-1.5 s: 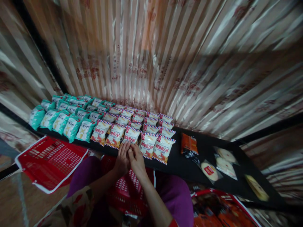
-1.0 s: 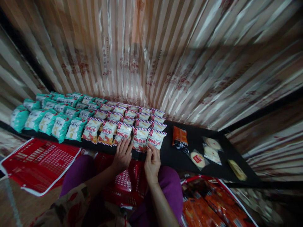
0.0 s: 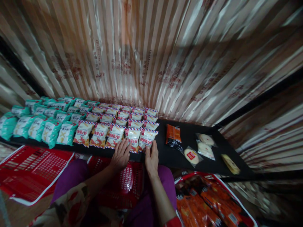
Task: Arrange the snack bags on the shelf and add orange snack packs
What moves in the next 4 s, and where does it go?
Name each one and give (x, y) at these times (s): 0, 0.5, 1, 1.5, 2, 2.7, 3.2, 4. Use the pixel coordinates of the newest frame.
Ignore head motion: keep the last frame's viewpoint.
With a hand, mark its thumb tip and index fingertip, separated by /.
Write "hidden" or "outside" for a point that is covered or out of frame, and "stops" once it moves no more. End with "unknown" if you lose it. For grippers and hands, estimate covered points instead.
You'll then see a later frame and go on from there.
left hand: (128, 153)/(132, 144) (128, 154)/(131, 144) (118, 158)/(121, 148) (117, 158)/(121, 148) (116, 158)/(120, 147) (115, 160)/(120, 148) (105, 160)/(111, 149) (98, 164)/(105, 149)
right hand: (149, 147)/(154, 141) (149, 150)/(155, 143) (142, 158)/(139, 153) (139, 159)/(139, 154) (138, 160)/(139, 154) (138, 158)/(139, 153) (110, 157)/(111, 148) (105, 155)/(105, 146)

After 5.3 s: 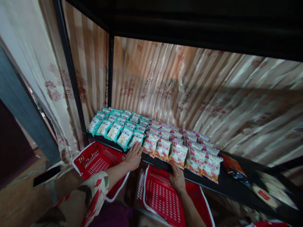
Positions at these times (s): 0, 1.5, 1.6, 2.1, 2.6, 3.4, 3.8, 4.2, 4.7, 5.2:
left hand: (139, 158)/(142, 149) (123, 151)/(128, 141) (122, 149)/(128, 140) (118, 147)/(125, 138) (116, 145)/(122, 137) (108, 140)/(114, 133) (108, 137)/(113, 130) (109, 132)/(113, 126) (112, 130)/(113, 123) (118, 132)/(119, 125)
right hand: (171, 174)/(168, 164) (137, 151)/(136, 147) (135, 149)/(134, 145) (128, 146)/(128, 143) (123, 143)/(124, 141) (114, 134)/(113, 131) (115, 130)/(114, 128) (111, 118)/(112, 119) (110, 113)/(111, 116) (115, 113)/(114, 112)

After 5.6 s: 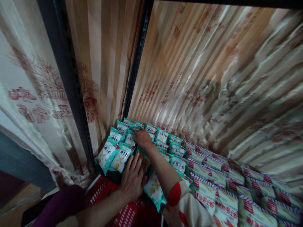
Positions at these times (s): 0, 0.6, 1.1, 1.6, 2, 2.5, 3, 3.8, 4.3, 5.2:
right hand: (136, 135)/(134, 134) (135, 132)/(133, 132) (141, 128)/(140, 127) (141, 127)/(139, 127) (160, 133)/(158, 131) unknown

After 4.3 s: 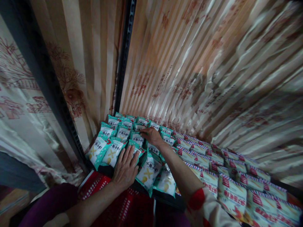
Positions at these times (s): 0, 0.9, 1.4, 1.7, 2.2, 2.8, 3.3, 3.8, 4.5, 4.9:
left hand: (137, 165)/(139, 152) (136, 164)/(138, 151) (133, 171)/(139, 158) (135, 179)/(141, 165) (136, 180)/(143, 169) (143, 186)/(150, 176) (149, 183)/(156, 174) stops
right hand: (141, 134)/(139, 134) (158, 139)/(156, 132) (156, 190)/(154, 178) (150, 188)/(147, 176) (151, 182)/(149, 172) (154, 185)/(150, 175) (168, 181)/(168, 167) (161, 153)/(158, 147) (155, 152)/(154, 148) (164, 144)/(162, 143)

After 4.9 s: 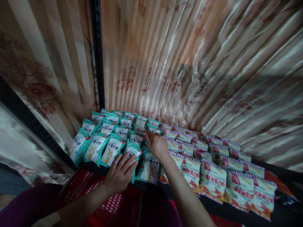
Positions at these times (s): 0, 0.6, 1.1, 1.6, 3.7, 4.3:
left hand: (133, 173)/(137, 163) (133, 175)/(139, 166) (132, 128)/(137, 128) (138, 128)/(139, 130) (137, 123)/(138, 127) (144, 128)/(145, 130)
right hand: (145, 134)/(145, 133) (141, 128)/(142, 131) (140, 127)/(140, 131) (140, 127)/(140, 129) (142, 121)/(141, 121) (148, 118)/(146, 118)

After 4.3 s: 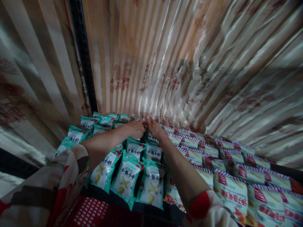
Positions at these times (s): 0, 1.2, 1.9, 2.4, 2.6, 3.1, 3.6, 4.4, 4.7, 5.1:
right hand: (146, 121)/(144, 120) (154, 124)/(151, 123) (152, 124)/(149, 123) (153, 124)/(149, 123) (154, 124)/(151, 122) (154, 127)/(151, 125) (139, 134)/(140, 137) (155, 125)/(155, 127) (153, 125)/(154, 128) (151, 125)/(152, 126)

